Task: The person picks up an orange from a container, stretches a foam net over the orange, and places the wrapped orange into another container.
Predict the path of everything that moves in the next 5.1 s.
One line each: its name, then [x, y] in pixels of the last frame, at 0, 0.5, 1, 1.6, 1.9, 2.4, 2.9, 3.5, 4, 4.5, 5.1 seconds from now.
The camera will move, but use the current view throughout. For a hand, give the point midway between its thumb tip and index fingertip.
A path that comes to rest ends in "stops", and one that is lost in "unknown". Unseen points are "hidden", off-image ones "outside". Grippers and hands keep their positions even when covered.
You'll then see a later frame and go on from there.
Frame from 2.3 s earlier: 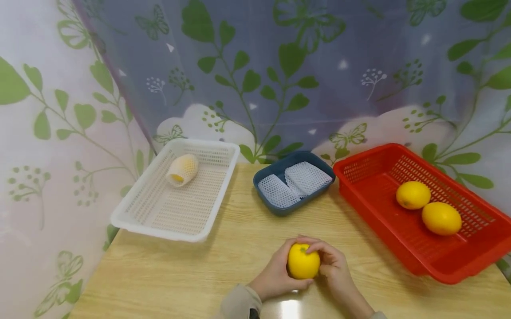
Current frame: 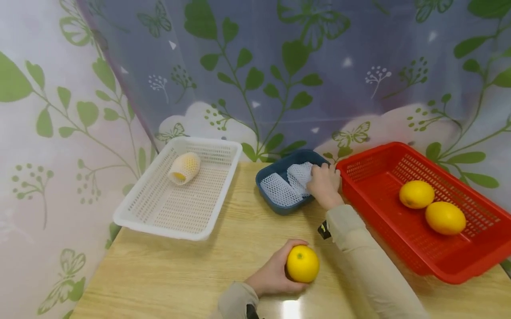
white foam net: [302, 173] [301, 169] [301, 162] [307, 154] [308, 161] [306, 180] [304, 201] [302, 222] [304, 238] [298, 237] [307, 258]
left hand: [306, 260] [305, 259] [305, 258] [297, 239] [293, 225] [294, 216] [287, 211] [289, 208] [289, 219] [275, 228] [271, 236]
right hand: [311, 178] [310, 172] [312, 166] [314, 167] [316, 175] [314, 198] [310, 220] [310, 227] [310, 223] [315, 225] [315, 229]

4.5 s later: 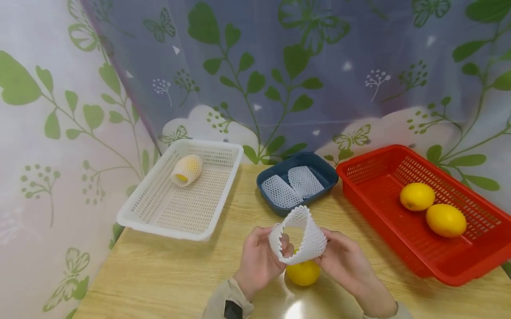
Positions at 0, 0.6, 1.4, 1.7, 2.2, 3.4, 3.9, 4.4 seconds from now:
orange: [303, 269] [303, 269] [302, 266] [303, 266] [303, 264] [298, 257] [296, 255] [293, 254]
white foam net: [298, 237] [307, 259] [305, 267] [306, 267] [307, 266] [301, 261] stops
left hand: [276, 229] [272, 237] [282, 245] [281, 245] [306, 256] [303, 253] [298, 251] [295, 248]
right hand: [315, 226] [315, 231] [311, 245] [312, 245] [312, 244] [306, 242] stops

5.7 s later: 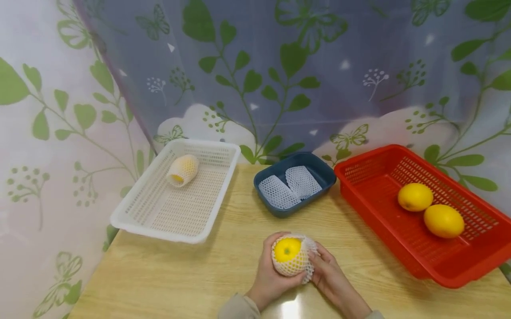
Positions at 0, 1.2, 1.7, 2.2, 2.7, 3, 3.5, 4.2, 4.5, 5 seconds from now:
orange: [289, 254] [286, 247] [289, 249] [288, 250] [272, 256] [252, 251] [208, 218] [195, 165] [203, 159] [212, 163]
white foam net: [295, 260] [288, 257] [291, 259] [288, 260] [273, 265] [250, 263] [205, 229] [194, 174] [202, 167] [213, 166]
left hand: [294, 249] [285, 235] [281, 236] [279, 239] [276, 245] [256, 241] [215, 210] [203, 166] [207, 153] [218, 162]
right hand: [304, 243] [303, 240] [305, 241] [301, 244] [295, 241] [284, 225] [245, 193] [222, 194] stops

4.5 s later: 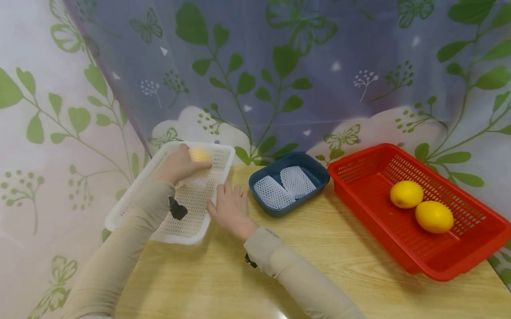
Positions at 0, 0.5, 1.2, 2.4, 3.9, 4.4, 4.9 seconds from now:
orange: [198, 160] [207, 165] [208, 166] [202, 174] stops
white foam net: [197, 168] [208, 167] [210, 168] [201, 177] stops
left hand: [201, 155] [213, 163] [215, 164] [252, 175] [348, 190] [347, 196] [349, 197]
right hand: [217, 194] [218, 195] [217, 195] [273, 169] unknown

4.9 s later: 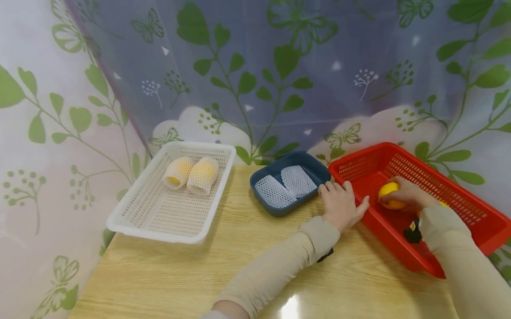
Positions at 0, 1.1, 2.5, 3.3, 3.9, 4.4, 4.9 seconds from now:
orange: hidden [385, 172] [306, 260] [296, 266] stops
left hand: [350, 195] [341, 222] [307, 255] [300, 262] stops

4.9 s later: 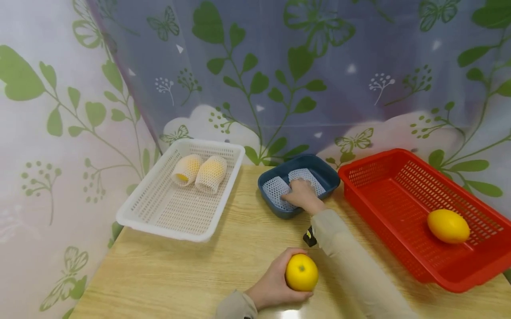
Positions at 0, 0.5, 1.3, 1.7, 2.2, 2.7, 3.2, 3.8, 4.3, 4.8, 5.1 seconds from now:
white foam net: [278, 192] [279, 190] [291, 172] [297, 168] [302, 187] [302, 222] [311, 254] [299, 256] [304, 262] [303, 267] [301, 268]
left hand: [307, 267] [307, 267] [306, 264] [305, 259] [281, 220] [283, 214] [291, 230] [282, 236] [280, 234] [279, 241] [280, 244]
right hand: [285, 195] [288, 192] [299, 176] [305, 175] [310, 194] [306, 225] [313, 235] [312, 247] [319, 235] [314, 243] [309, 247]

